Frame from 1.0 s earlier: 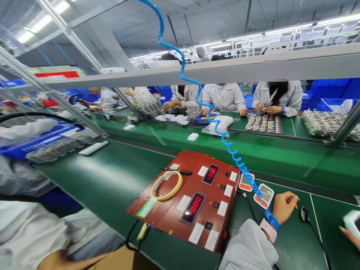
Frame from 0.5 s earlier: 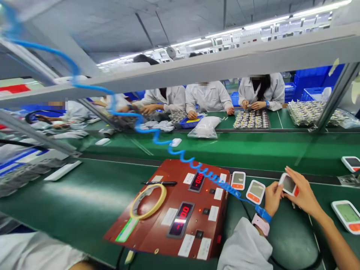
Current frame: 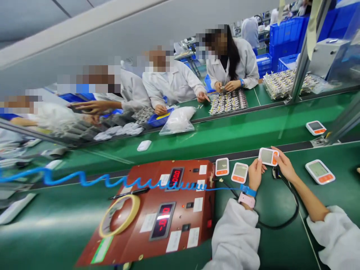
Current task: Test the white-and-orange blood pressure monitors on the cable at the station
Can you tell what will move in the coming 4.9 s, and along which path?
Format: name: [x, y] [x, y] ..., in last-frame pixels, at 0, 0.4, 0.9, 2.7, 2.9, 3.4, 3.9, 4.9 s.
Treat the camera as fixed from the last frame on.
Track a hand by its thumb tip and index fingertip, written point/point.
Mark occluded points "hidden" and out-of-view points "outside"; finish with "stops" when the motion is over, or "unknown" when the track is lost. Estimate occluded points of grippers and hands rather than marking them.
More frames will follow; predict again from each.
white-and-orange blood pressure monitor: [316, 127] [316, 127] [316, 127] [316, 127] [316, 127] [247, 139] [264, 158] [270, 165]
right hand: [274, 154]/[270, 148] [275, 155]/[272, 147] [275, 155]/[272, 148] [348, 164]/[347, 159] [285, 149]/[287, 143] [258, 142]/[259, 134] [273, 155]/[271, 147] [274, 155]/[272, 148]

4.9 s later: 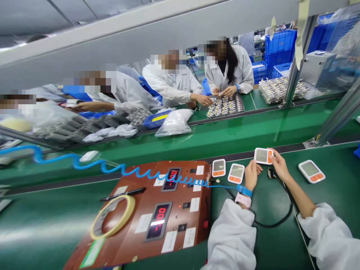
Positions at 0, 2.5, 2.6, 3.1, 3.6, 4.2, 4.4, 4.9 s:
white-and-orange blood pressure monitor: [311, 171] [284, 159] [274, 155] [267, 156] stops
left hand: [254, 159]/[260, 167] [257, 160]/[263, 160] [257, 160]/[261, 158] [260, 161]/[259, 159] stops
right hand: [269, 156]/[267, 149] [282, 165]/[287, 154] [273, 160]/[276, 150] [271, 155]/[270, 147] stops

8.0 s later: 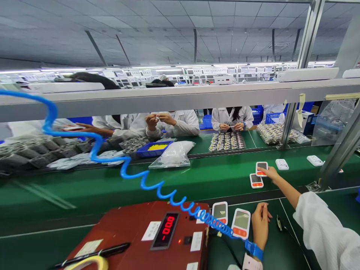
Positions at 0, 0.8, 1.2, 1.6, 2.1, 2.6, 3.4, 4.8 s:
white-and-orange blood pressure monitor: [256, 181] [275, 199] [313, 229] [316, 218] stops
white-and-orange blood pressure monitor: [270, 177] [272, 187] [308, 215] [292, 204] [277, 193] [279, 193] [278, 194] [294, 188]
left hand: [266, 202]/[269, 205] [266, 204]/[270, 206] [267, 203]/[270, 206] [268, 204]/[270, 203] [267, 202]/[268, 206] [267, 202]/[268, 203] [264, 202]/[268, 203] [263, 201]/[263, 197]

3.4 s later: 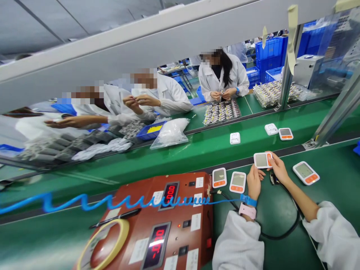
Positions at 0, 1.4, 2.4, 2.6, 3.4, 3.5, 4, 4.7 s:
white-and-orange blood pressure monitor: [263, 160] [273, 153] hidden hidden hidden hidden hidden hidden
white-and-orange blood pressure monitor: [286, 133] [286, 133] [286, 133] [286, 133] [222, 150] [222, 153] [258, 169] [270, 164]
left hand: [255, 165]/[261, 165] [254, 165]/[256, 160] [256, 166]/[262, 165] [256, 165]/[262, 165] [253, 167]/[259, 173] [254, 166]/[261, 172] [260, 167]/[265, 168] [258, 167]/[266, 178]
right hand: [268, 157]/[265, 152] [279, 151]/[276, 149] unknown

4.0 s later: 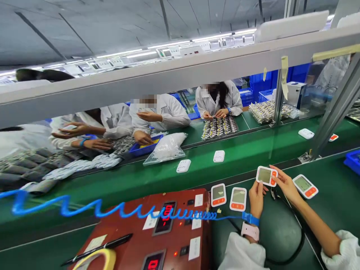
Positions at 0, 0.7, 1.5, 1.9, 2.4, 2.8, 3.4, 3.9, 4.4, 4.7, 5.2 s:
white-and-orange blood pressure monitor: [267, 176] [275, 173] [273, 173] [274, 172] [328, 174] outside hidden hidden hidden hidden hidden
white-and-orange blood pressure monitor: [333, 137] [333, 137] [333, 137] [333, 137] [333, 137] [333, 137] [333, 137] [333, 137] [271, 150] [271, 161] [272, 175]
left hand: [261, 180]/[266, 182] [260, 181]/[267, 192] [260, 181]/[267, 192] [259, 181]/[267, 191] [261, 180]/[266, 184] [261, 180]/[266, 183] [262, 180]/[267, 184] [261, 179]/[267, 185] [259, 179]/[267, 184] [260, 179]/[267, 183] [261, 181]/[267, 189]
right hand: [272, 176]/[270, 167] [275, 175]/[271, 166] [274, 175]/[271, 167] [274, 175]/[271, 167] [304, 176]/[296, 169] outside outside/[359, 161] [315, 167]/[310, 163] [272, 152]/[274, 146] [275, 162]/[273, 157] [276, 174]/[272, 170]

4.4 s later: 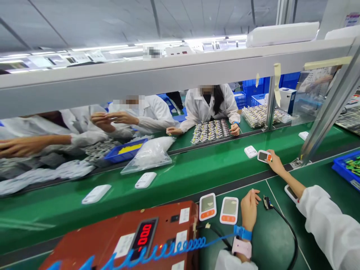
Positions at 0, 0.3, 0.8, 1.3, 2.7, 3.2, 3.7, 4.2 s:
white-and-orange blood pressure monitor: [264, 157] [263, 172] [269, 187] [270, 183] [268, 182] [268, 185] [268, 185] [289, 183]
right hand: [265, 159]/[267, 152] [268, 170]/[267, 164] [269, 183]/[266, 178] [269, 184]/[265, 178] [269, 184]/[265, 178] [268, 184]/[265, 178] [269, 184]/[265, 178] [274, 178]/[270, 174]

